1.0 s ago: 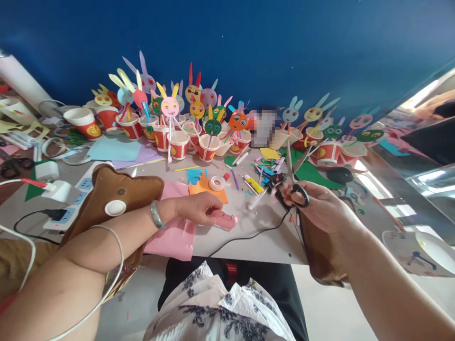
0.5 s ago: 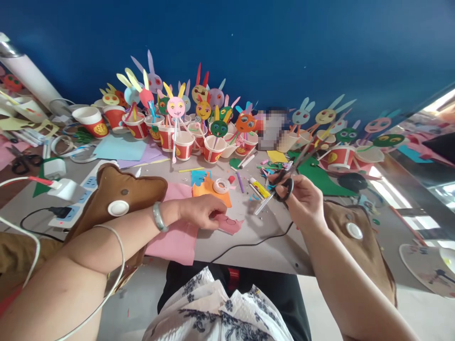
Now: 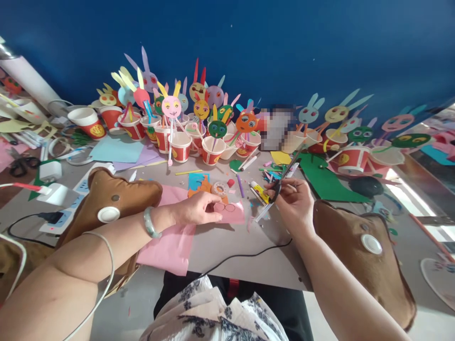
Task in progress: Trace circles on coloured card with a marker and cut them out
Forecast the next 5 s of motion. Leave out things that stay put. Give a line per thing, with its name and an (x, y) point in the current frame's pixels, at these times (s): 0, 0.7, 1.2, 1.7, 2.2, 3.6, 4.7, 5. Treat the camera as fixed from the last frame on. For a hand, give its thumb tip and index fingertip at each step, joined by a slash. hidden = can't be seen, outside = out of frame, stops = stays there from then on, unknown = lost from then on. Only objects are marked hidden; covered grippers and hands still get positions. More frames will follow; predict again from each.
black-handled scissors: (280, 182) (259, 196) (254, 199) (250, 203) (253, 201) (248, 207) (243, 213) (240, 215)
small pink card with traced circles: (230, 212) (232, 201) (235, 207) (234, 206) (231, 200) (223, 187) (217, 177) (218, 181)
left hand: (221, 217)/(218, 214) (228, 207)/(218, 207) (229, 211)/(218, 211) (231, 201)/(219, 204) (225, 205)/(225, 205) (225, 199)/(224, 193) (223, 182)/(221, 185) (225, 188)/(221, 193)
right hand: (265, 190)/(284, 183) (248, 210)/(255, 197) (241, 213)/(251, 200) (238, 218)/(247, 204) (241, 214)/(250, 202) (242, 216)/(245, 205) (238, 223)/(236, 212) (235, 227)/(236, 216)

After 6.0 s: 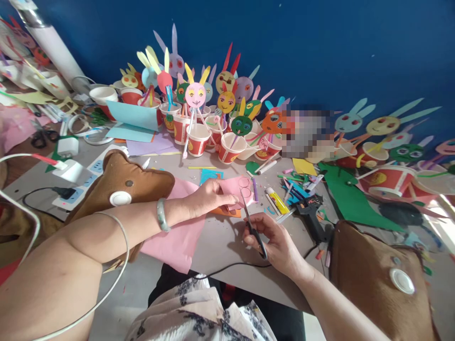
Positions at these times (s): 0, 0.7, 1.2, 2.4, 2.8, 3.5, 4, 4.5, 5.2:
black-handled scissors: (250, 223) (250, 221) (249, 221) (248, 221) (249, 221) (248, 224) (247, 226) (248, 228) (260, 226)
small pink card with traced circles: (237, 190) (236, 191) (236, 193) (237, 201) (239, 203) (239, 206) (236, 209) (237, 211) (247, 208)
left hand: (241, 201)/(239, 205) (241, 202)/(232, 206) (237, 199)/(234, 203) (240, 205)/(234, 208) (242, 208)/(240, 211) (234, 202)/(241, 192) (229, 204)/(246, 204) (228, 205)/(246, 202) (240, 216)/(245, 219)
right hand: (241, 233)/(246, 225) (242, 231)/(246, 226) (242, 232)/(246, 225) (242, 234)/(246, 230) (241, 234)/(246, 229) (240, 233)/(246, 229) (240, 235)/(245, 231) (240, 235)/(247, 233) (251, 228)/(255, 219)

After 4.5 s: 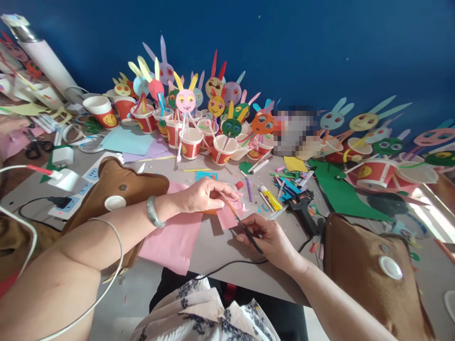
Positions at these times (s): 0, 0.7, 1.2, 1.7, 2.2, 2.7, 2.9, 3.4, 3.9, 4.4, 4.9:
black-handled scissors: (243, 225) (254, 223) (266, 202) (275, 197) (262, 204) (275, 205) (268, 205) (255, 194) (251, 202) (244, 210) (239, 212)
small pink card with traced circles: (231, 209) (241, 206) (232, 185) (230, 185) (228, 185) (232, 201) (231, 199) (237, 191) (237, 198) (231, 193) (230, 197)
plain pink card offcut: hidden (234, 225) (251, 208) (250, 204) stops
left hand: (223, 205)/(239, 200) (235, 214)/(239, 217) (228, 195)/(233, 179) (224, 194)/(233, 180) (224, 187)/(227, 179) (238, 202)/(232, 196) (239, 202)/(231, 184) (241, 203)/(234, 187) (242, 200)/(230, 199) (233, 191)/(228, 193) (235, 197)/(224, 197)
right hand: (236, 233)/(242, 231) (245, 226)/(249, 217) (265, 209)/(265, 201) (274, 203)/(277, 192) (266, 214)/(262, 201) (264, 208)/(272, 198) (254, 208)/(263, 199) (237, 206)/(249, 195) (235, 211)/(246, 202) (235, 223)/(236, 205) (229, 225)/(233, 213)

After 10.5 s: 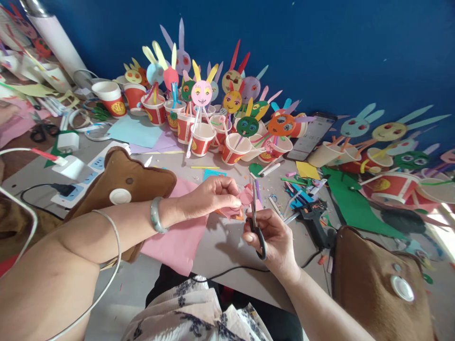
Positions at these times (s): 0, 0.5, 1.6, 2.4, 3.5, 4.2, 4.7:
left hand: (244, 204)/(233, 200) (243, 201)/(232, 199) (255, 199)/(239, 201) (255, 201)/(235, 203) (252, 197)/(238, 199) (252, 204)/(240, 203) (255, 204)/(240, 204)

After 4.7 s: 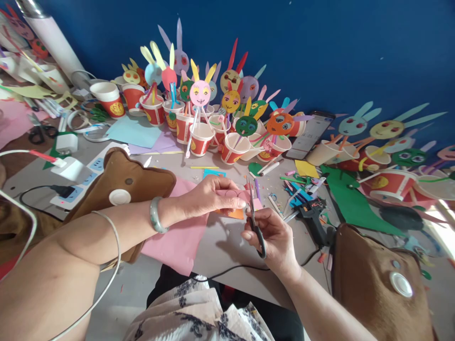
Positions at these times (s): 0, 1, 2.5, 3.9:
left hand: (255, 203)/(240, 203) (249, 197)/(230, 208) (254, 197)/(235, 199) (249, 204)/(235, 204)

